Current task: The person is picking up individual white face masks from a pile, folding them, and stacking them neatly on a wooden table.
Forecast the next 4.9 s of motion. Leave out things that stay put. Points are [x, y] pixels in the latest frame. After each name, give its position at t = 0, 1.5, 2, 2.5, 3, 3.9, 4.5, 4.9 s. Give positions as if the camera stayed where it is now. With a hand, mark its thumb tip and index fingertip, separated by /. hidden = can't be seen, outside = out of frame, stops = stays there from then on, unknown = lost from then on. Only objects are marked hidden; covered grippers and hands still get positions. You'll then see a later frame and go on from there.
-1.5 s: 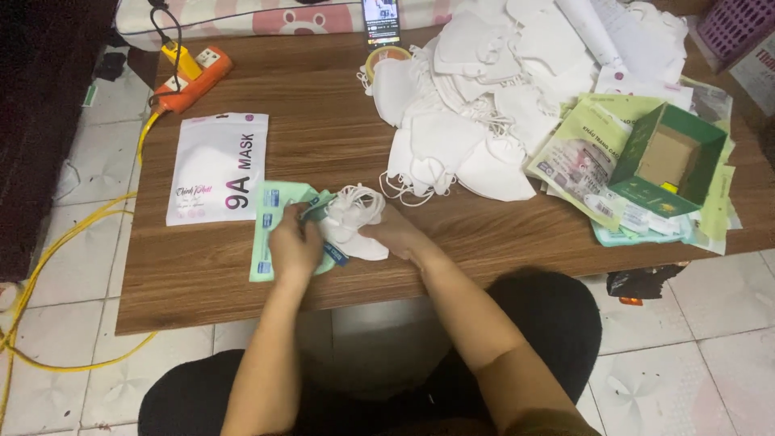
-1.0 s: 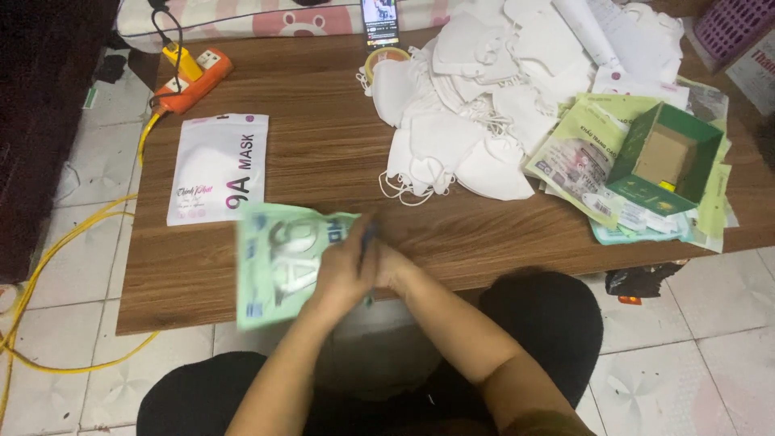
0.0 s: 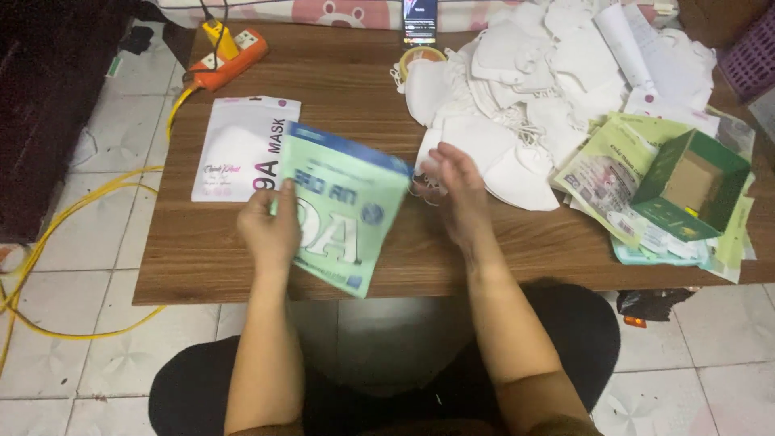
green 9A mask pouch: [339, 208] [334, 131] stops
stack of white masks: hidden hidden [468, 153] [423, 193] [398, 187] [399, 187] [414, 196] [396, 179]
white face mask: hidden hidden hidden [480, 130] [463, 157] [440, 185] [427, 191] hidden
left hand: [287, 186]/[291, 203] [326, 173]/[324, 159] [427, 160]/[426, 150] [411, 168]/[407, 154] [381, 162]/[391, 162] [390, 163]/[397, 161] [399, 166]/[405, 164] [385, 161]/[395, 158]
right hand: [446, 163]/[446, 145] [434, 141]/[434, 112] [491, 151]/[499, 110] [440, 172]/[437, 164] [477, 163]/[482, 132] [450, 164]/[446, 159] [437, 171]/[435, 166] [475, 152]/[473, 144]

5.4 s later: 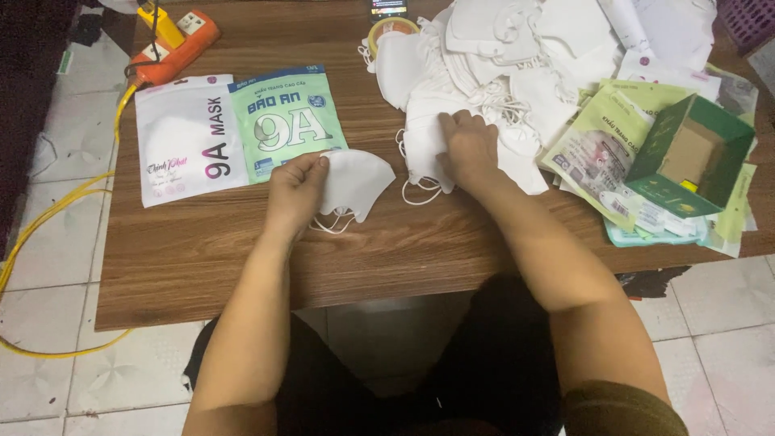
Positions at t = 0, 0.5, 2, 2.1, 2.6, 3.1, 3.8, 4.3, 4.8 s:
stack of white masks: [356, 183] [354, 184] [378, 204] [377, 203] [379, 204] [364, 192] [343, 182] [371, 190] [364, 186]
white face mask: [429, 145] [425, 157] [385, 210] [385, 210] [383, 211] hidden hidden hidden hidden
white face mask: hidden hidden [436, 126] [436, 126] [436, 126] [431, 136] [400, 167] [373, 190] hidden
left hand: [324, 160]/[334, 156] [322, 160]/[331, 156] [351, 173]/[364, 170] [351, 174]/[365, 171] [364, 181]/[369, 171] [342, 166]/[349, 160] [324, 161]/[332, 155] [339, 166]/[347, 159] [340, 164]/[346, 159]
right hand: [443, 155]/[444, 119] [443, 166]/[427, 139] [382, 190]/[375, 184] [382, 189]/[375, 184] [379, 186]/[374, 183] [450, 144]/[451, 115] [418, 143]/[413, 133] [375, 170]/[383, 168] [395, 142]/[400, 139]

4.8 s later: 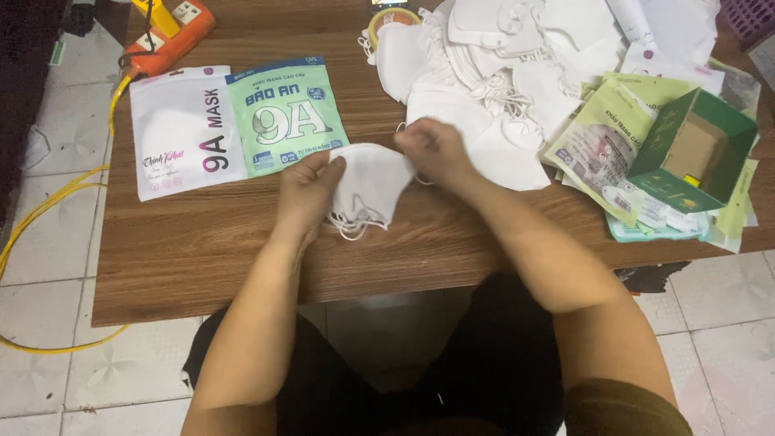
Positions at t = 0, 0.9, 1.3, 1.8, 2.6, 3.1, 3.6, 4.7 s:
stack of white masks: [367, 183] [361, 183] [363, 184] [361, 185] [373, 188] [375, 187] [377, 185] [353, 172]
white face mask: [440, 113] [429, 129] [434, 133] [432, 135] [380, 188] [379, 187] hidden hidden
white face mask: hidden hidden hidden hidden [443, 119] [443, 119] [443, 119] [421, 133]
left hand: [343, 160]/[349, 155] [335, 161]/[341, 155] [338, 161]/[343, 155] [336, 162]/[342, 156] [344, 163]/[351, 155] [356, 166]/[360, 158] [366, 188]/[349, 143] [339, 172]/[339, 153]
right hand: [397, 138]/[403, 136] [449, 116]/[452, 99] [463, 128]/[466, 114] [460, 117]/[458, 111] [380, 166]/[388, 165] [376, 167]/[384, 163] [387, 173]/[388, 164] [436, 116]/[437, 111]

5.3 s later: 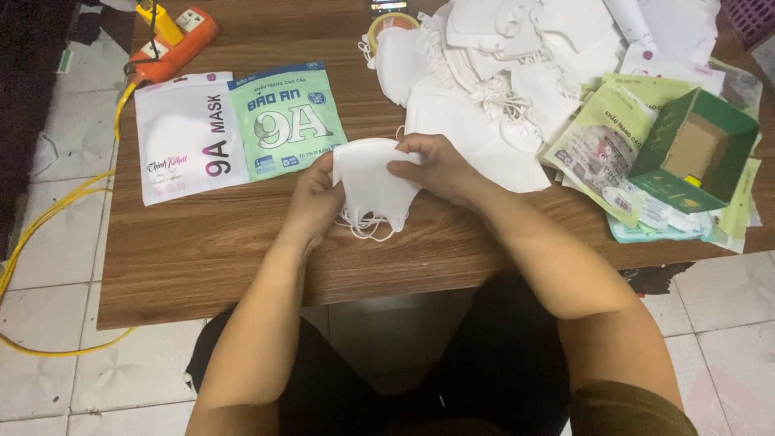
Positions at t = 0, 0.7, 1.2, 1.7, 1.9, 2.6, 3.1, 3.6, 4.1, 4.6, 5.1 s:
stack of white masks: [373, 182] [372, 184] [360, 171] [361, 174] [355, 171] [374, 184] [377, 183] [360, 173] stops
white face mask: [441, 117] [441, 117] [441, 117] [434, 137] [432, 138] [383, 189] [384, 183] hidden hidden hidden hidden
white face mask: hidden hidden hidden hidden hidden [438, 120] [438, 120] [438, 120] [438, 120] [423, 130] [381, 175]
left hand: [359, 176]/[359, 153] [359, 174]/[359, 159] [339, 161]/[341, 150] [338, 163]/[341, 151] [332, 161]/[334, 150] [359, 170]/[362, 157] [350, 159]/[365, 154] [337, 160]/[343, 154] [333, 158]/[340, 152] [327, 156]/[336, 150] [338, 161]/[343, 151]
right hand: [388, 169]/[390, 169] [386, 166]/[386, 161] [454, 146]/[457, 111] [452, 147]/[452, 124] [447, 137]/[448, 125] [382, 179]/[385, 175] [379, 170]/[386, 170] [415, 148]/[418, 142] [455, 136]/[463, 102] [448, 117]/[450, 110] [403, 152]/[406, 152]

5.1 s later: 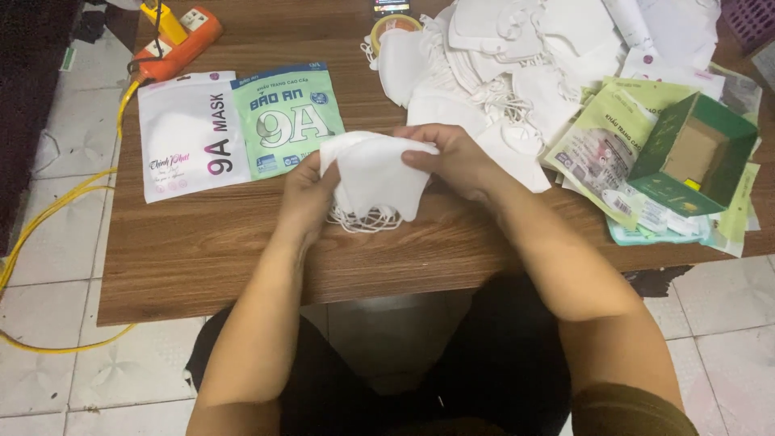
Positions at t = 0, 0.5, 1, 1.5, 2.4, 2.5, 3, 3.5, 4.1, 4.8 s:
stack of white masks: [358, 176] [373, 177] [375, 175] [363, 170] [350, 168] [348, 170] [369, 176] [372, 175] [373, 174] [358, 171]
white face mask: hidden [438, 120] [438, 120] [438, 120] [415, 115] [387, 152] [370, 178] hidden hidden hidden
left hand: [342, 162]/[346, 152] [352, 161]/[356, 149] [336, 144]/[358, 140] [335, 155]/[341, 147] [328, 155]/[332, 146] [335, 157]/[338, 148] [348, 158]/[349, 147] [334, 150]/[350, 145] [358, 177]/[332, 121] [342, 177]/[347, 152]
right hand: [406, 153]/[409, 153] [395, 159]/[398, 158] [397, 156]/[397, 157] [444, 132]/[447, 119] [450, 101]/[454, 95] [420, 131]/[423, 128] [399, 155]/[398, 155] [399, 151]/[400, 153] [401, 152]/[399, 153] [460, 141]/[467, 109]

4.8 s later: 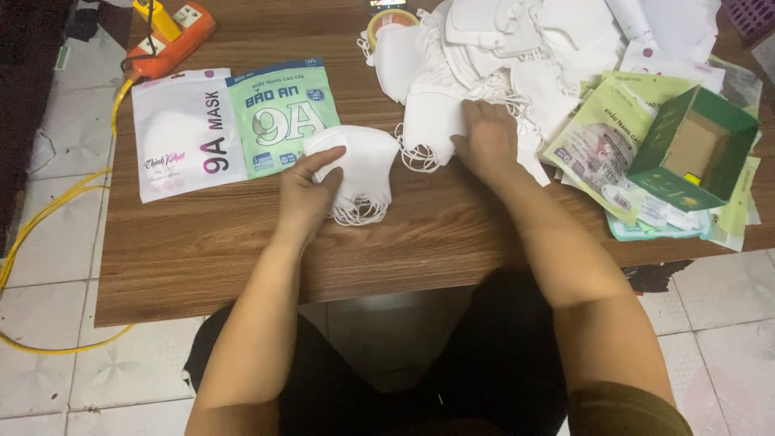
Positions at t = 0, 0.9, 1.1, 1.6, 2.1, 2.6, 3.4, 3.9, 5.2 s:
white face mask: [432, 124] [384, 155] [373, 172] hidden hidden hidden hidden hidden hidden
white face mask: hidden hidden [433, 114] [433, 114] [431, 122] [420, 117] [379, 167] [375, 168] hidden
left hand: [340, 175]/[344, 150] [343, 150]/[341, 149] [343, 157]/[344, 154] [336, 156]/[339, 154] [337, 158]/[340, 155] [329, 155]/[337, 154] [331, 148]/[347, 152] [342, 155]/[350, 154] [333, 150]/[336, 152]
right hand: [459, 138]/[466, 105] [414, 136]/[414, 130] [400, 151]/[397, 149] [461, 128]/[467, 103] [460, 128]/[465, 112] [458, 97]/[459, 93] [403, 139]/[405, 142] [401, 142]/[403, 144] [458, 131]/[465, 112]

